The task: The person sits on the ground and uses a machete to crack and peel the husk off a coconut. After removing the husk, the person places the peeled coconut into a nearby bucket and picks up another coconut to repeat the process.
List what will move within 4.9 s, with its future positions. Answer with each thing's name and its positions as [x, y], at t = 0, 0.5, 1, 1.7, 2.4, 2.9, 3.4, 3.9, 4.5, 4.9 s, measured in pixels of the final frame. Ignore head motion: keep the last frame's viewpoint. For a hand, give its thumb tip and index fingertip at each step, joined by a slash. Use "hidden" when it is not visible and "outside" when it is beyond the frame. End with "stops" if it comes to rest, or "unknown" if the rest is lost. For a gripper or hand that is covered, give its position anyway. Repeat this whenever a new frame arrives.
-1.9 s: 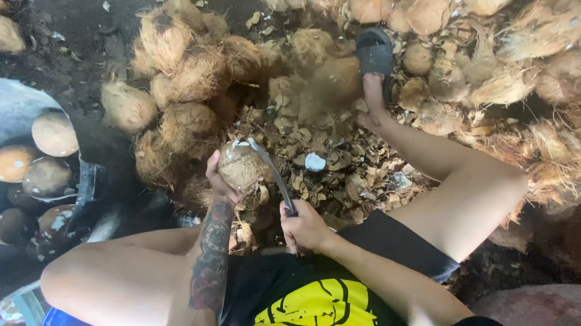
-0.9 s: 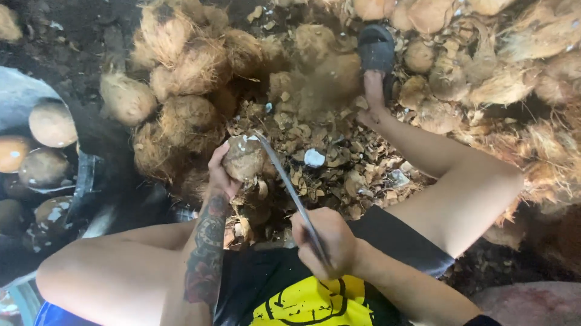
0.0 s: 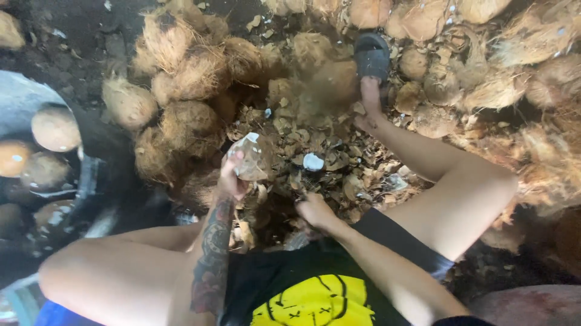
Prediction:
brown coconut with white flesh: [251, 158] [253, 157] [255, 159] [256, 159] [253, 168] [262, 170] [252, 164] [249, 158] [255, 166] [254, 163]
curved machete: [296, 187] [279, 176] [365, 238] [286, 182] [301, 186] [296, 182] [280, 185] [289, 199] [317, 156] [291, 174]
left hand: [247, 152]/[250, 138] [254, 152]/[252, 148] [256, 163]/[247, 143] [259, 157]/[253, 140] [239, 156]/[251, 142] [259, 154]/[264, 156] [247, 157]/[245, 143] [244, 155]/[256, 146] [254, 165]/[252, 149] [253, 159]/[251, 140]
right hand: [294, 216]/[294, 219] [289, 216]/[291, 212] [311, 228]/[320, 237] [295, 216]/[297, 214] [306, 213]/[310, 218] [309, 213]/[305, 216] [291, 223]/[294, 224] [295, 245]/[303, 249] [302, 220]/[307, 228] [299, 214]/[299, 217]

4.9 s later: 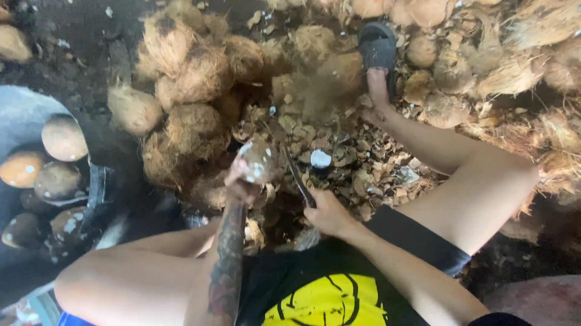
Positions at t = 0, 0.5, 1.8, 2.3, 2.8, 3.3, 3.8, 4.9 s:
curved machete: [295, 172] [299, 188] [280, 189] [350, 246] [354, 189] [299, 163] [282, 179] [285, 179]
left hand: [256, 158]/[254, 139] [246, 160]/[255, 140] [239, 152]/[249, 151] [236, 153]/[249, 155] [241, 152]/[254, 154] [237, 151]/[248, 144] [227, 160]/[242, 137] [225, 154]/[239, 134]
right hand: [305, 213]/[304, 215] [304, 218]/[306, 225] [297, 223]/[296, 218] [306, 226]/[311, 234] [315, 226]/[320, 233] [303, 213]/[304, 214] [299, 220]/[299, 217] [278, 227]/[285, 229]

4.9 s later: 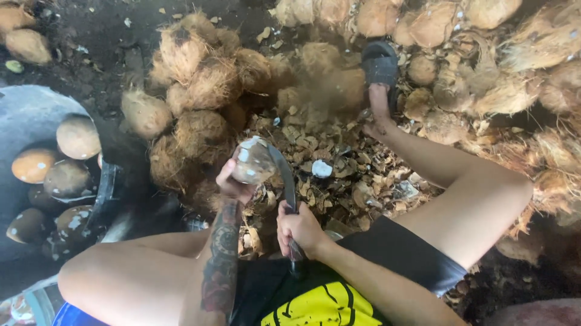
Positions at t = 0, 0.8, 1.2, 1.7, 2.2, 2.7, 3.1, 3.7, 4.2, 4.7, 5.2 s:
brown coconut with white flesh: [254, 161] [248, 165] [255, 170] [258, 167] [258, 168] [260, 167] [256, 168] [252, 169] [255, 172] stops
curved machete: [288, 184] [306, 190] [297, 203] [296, 181] [297, 197] [319, 162] [289, 187] [325, 231] [380, 223] [298, 168] [317, 193]
left hand: [231, 158]/[246, 140] [228, 153]/[243, 145] [247, 154]/[256, 151] [239, 155]/[254, 148] [247, 157]/[251, 148] [258, 168]/[264, 162] [258, 171]/[261, 164] [249, 162]/[258, 166] [254, 171]/[259, 167] [254, 178]/[255, 165] [256, 179]/[259, 175]
right hand: [279, 230]/[286, 232] [308, 219]/[311, 223] [305, 228]/[314, 231] [290, 229]/[296, 229] [311, 214]/[311, 216] [317, 205]/[318, 207] [316, 225]/[322, 225] [307, 225]/[310, 221] [316, 246]/[324, 250] [310, 225]/[317, 228] [311, 227]/[317, 231]

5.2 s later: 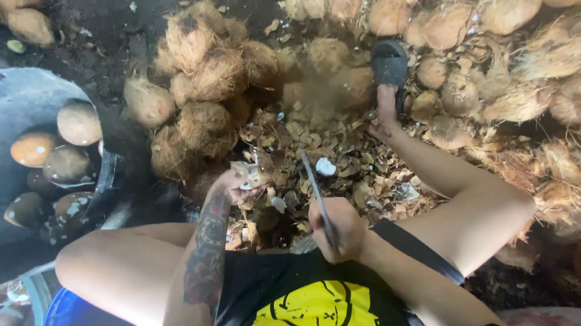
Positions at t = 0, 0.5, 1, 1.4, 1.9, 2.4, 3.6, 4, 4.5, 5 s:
brown coconut with white flesh: [253, 170] [262, 167] [259, 163] [256, 161] [252, 170] [258, 164] [258, 161] [263, 171] [253, 166] [224, 153]
curved machete: [317, 195] [300, 183] [290, 183] [296, 184] [309, 196] [312, 198] [306, 165] [295, 191] [289, 186] [297, 181]
left hand: [256, 176]/[259, 172] [269, 170]/[269, 167] [261, 159]/[256, 153] [262, 158]/[255, 152] [257, 152]/[251, 149] [259, 159]/[259, 161] [258, 165]/[260, 162] [264, 170]/[259, 156] [257, 166]/[249, 161] [230, 141]/[238, 131]
right hand: [310, 229]/[316, 233] [291, 220]/[299, 229] [299, 226]/[301, 229] [294, 237]/[299, 243] [312, 215]/[315, 219] [306, 217]/[308, 220] [310, 215]/[313, 218] [302, 229]/[300, 224] [289, 236]/[297, 237] [302, 245]/[309, 247]

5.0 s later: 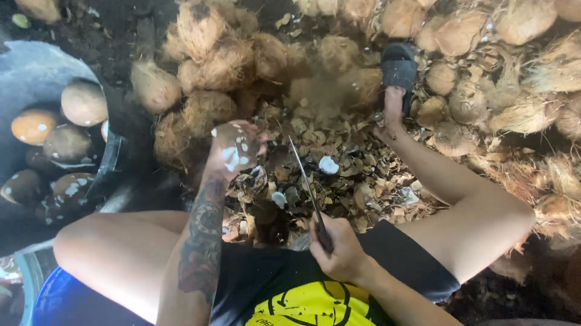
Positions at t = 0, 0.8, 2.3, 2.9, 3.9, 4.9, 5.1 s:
brown coconut with white flesh: [233, 148] [260, 156] [265, 168] [261, 170] [263, 161] [260, 166] [257, 164]
curved machete: [306, 181] [296, 185] [291, 193] [289, 191] [311, 168] [314, 180] [344, 214]
left hand: [240, 136]/[248, 127] [263, 146]/[266, 134] [263, 169]/[271, 152] [266, 169]/[265, 146] [272, 163]/[272, 154] [252, 166]/[275, 140] [263, 162]/[258, 151]
right hand: [306, 245]/[313, 247] [300, 236]/[306, 238] [302, 231]/[305, 233] [299, 229]/[299, 229] [314, 221]/[314, 225] [313, 235]/[318, 238] [319, 252]/[327, 256]

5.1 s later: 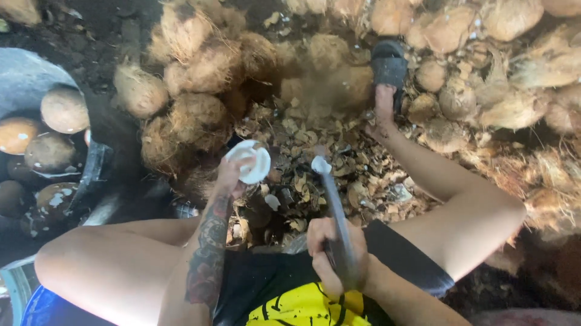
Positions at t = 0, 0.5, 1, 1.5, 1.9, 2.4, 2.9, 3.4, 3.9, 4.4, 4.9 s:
brown coconut with white flesh: [249, 162] [252, 158] [262, 167] [260, 156] [258, 160] [262, 161] [267, 166] [280, 171] [280, 172] [272, 171] [258, 160]
curved machete: [336, 213] [307, 169] [284, 192] [316, 181] [297, 199] [309, 202] [322, 152] [316, 141] [305, 149] [305, 166] [309, 153]
left hand: [255, 160]/[249, 148] [253, 156]/[243, 146] [268, 165]/[261, 154] [258, 160]/[249, 147] [258, 156]/[257, 155] [264, 152]/[255, 149] [272, 153]/[265, 146] [286, 161]/[282, 155] [282, 160]/[283, 162] [273, 165]/[268, 161] [254, 151]/[257, 153]
right hand: [311, 252]/[319, 256] [308, 218]/[309, 222] [293, 233]/[296, 234] [315, 209]/[316, 212] [306, 227]/[305, 229] [302, 229]/[304, 236] [307, 181]/[307, 180] [293, 170]/[300, 156] [290, 175]/[294, 164] [304, 179]/[300, 169] [308, 186]/[308, 186]

